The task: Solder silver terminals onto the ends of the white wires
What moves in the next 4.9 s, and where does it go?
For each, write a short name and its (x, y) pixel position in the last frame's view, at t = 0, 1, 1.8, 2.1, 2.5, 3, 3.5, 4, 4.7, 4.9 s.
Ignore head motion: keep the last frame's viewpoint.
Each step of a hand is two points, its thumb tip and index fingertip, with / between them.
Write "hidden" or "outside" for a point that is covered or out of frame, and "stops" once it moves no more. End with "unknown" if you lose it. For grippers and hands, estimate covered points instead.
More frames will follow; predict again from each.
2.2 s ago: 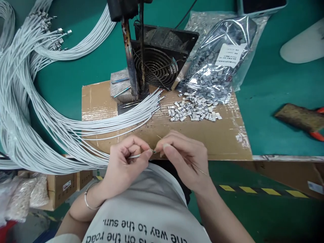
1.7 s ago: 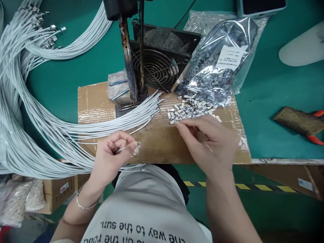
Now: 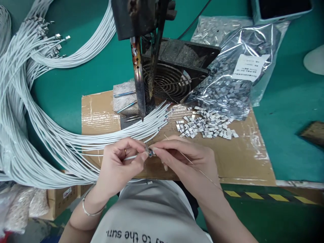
white wire: (131, 157) (130, 153) (127, 140) (126, 135) (126, 132) (124, 131) stops
small silver terminal: (152, 153) (153, 146) (147, 130) (147, 123) (147, 121) stops
thin solder wire: (191, 163) (198, 180) (186, 160) (186, 155) (186, 150) (186, 148) stops
left hand: (147, 152)/(143, 158) (145, 149)/(142, 152) (143, 134)/(139, 137) (142, 128)/(140, 131) (144, 129)/(140, 128) (144, 125)/(139, 127) stops
right hand: (154, 147)/(151, 150) (174, 143)/(164, 123) (156, 137)/(160, 145) (154, 133)/(159, 140) (154, 130)/(158, 135) (154, 127)/(159, 134) (154, 126)/(158, 134) stops

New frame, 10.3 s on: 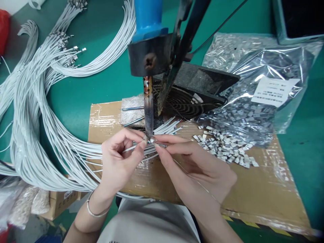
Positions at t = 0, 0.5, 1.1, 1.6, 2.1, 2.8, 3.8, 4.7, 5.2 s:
thin solder wire: (192, 178) (192, 178) (189, 174) (198, 188) (197, 186) stops
right hand: (159, 146)/(160, 155) (158, 148)/(160, 156) (194, 145)/(178, 140) (165, 153)/(168, 163) (164, 151)/(168, 162) stops

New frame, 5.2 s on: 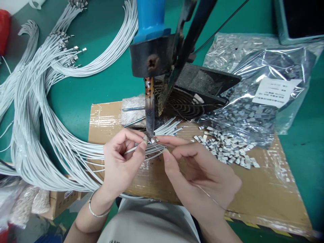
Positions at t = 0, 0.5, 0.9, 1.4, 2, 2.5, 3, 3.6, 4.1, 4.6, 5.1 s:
white wire: (131, 150) (131, 150) (131, 150) (131, 151) (131, 151) (131, 151) (131, 151) (132, 154) (136, 190) (136, 211) (133, 210)
small silver terminal: (154, 140) (154, 140) (154, 141) (155, 141) (154, 141) (154, 141) (154, 142) (156, 146) (161, 182) (164, 204) (163, 202)
thin solder wire: (197, 186) (198, 184) (198, 185) (197, 183) (197, 183) (196, 183) (196, 183) (200, 187) (198, 207) (204, 234) outside
left hand: (147, 141)/(145, 147) (148, 143)/(146, 147) (149, 143)/(146, 147) (149, 144)/(146, 148) (148, 143)/(147, 149) (147, 143)/(146, 149) (147, 143)/(147, 149) (148, 146)/(147, 153) (152, 176)/(151, 183) (151, 195)/(151, 203) (150, 191)/(148, 199)
right hand: (162, 152)/(167, 162) (162, 152)/(168, 162) (164, 152)/(169, 163) (164, 150)/(168, 161) (162, 150)/(166, 161) (162, 150)/(167, 161) (162, 151)/(166, 161) (169, 149)/(171, 158) (165, 170)/(168, 189) (168, 191)/(169, 209) (189, 189)/(169, 187)

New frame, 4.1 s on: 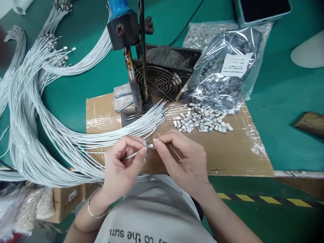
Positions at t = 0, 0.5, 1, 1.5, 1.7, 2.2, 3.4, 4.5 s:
white wire: (131, 156) (133, 173) (130, 171) (129, 149) (154, 169) stops
white wire: (148, 136) (148, 136) (148, 136) (148, 136) (148, 136) (145, 153) (141, 157) (143, 159)
small silver terminal: (151, 146) (155, 163) (154, 160) (149, 139) (169, 162) stops
small silver terminal: hidden hidden hidden hidden hidden hidden (191, 131) (160, 153)
thin solder wire: (182, 161) (187, 179) (199, 183) (192, 164) (190, 152) (223, 150) (225, 160) (199, 165)
left hand: (145, 147)/(144, 152) (146, 163)/(146, 168) (144, 159)/(143, 165) (142, 141)/(141, 147) (151, 159)/(155, 165) (134, 157)/(138, 158) (151, 148)/(150, 154) (151, 156)/(152, 156)
right hand: (155, 139)/(158, 153) (158, 154)/(161, 169) (175, 150)/(160, 152) (167, 139)/(169, 149) (200, 123)/(189, 136) (193, 127)/(188, 129) (188, 132)/(185, 129) (160, 154)/(159, 156)

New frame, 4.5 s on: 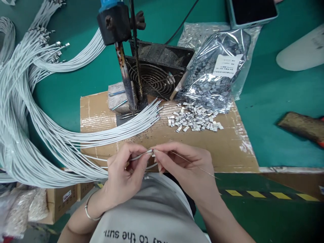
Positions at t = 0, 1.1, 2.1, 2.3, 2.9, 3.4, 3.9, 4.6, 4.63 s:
white wire: (137, 157) (129, 160) (128, 157) (127, 157) (125, 159) (126, 157) (129, 157) stops
small silver terminal: (153, 151) (150, 151) (157, 146) (147, 151) (159, 145) (145, 152) (146, 150) stops
thin solder wire: (190, 162) (186, 165) (190, 153) (184, 166) (184, 167) (185, 168) (184, 165) (188, 163) (188, 164)
left hand: (145, 155)/(145, 155) (146, 149)/(142, 155) (143, 148)/(142, 155) (142, 146)/(140, 153) (143, 148)/(140, 155) (140, 148)/(137, 153) (141, 153)/(141, 152) (142, 153)/(145, 155) (142, 154)/(146, 156)
right hand: (153, 152)/(153, 154) (154, 153)/(146, 150) (160, 143)/(154, 146) (153, 148)/(142, 146) (168, 147)/(153, 147) (146, 150)/(141, 148) (148, 150)/(144, 151) (151, 151)/(147, 150) (150, 151)/(147, 150)

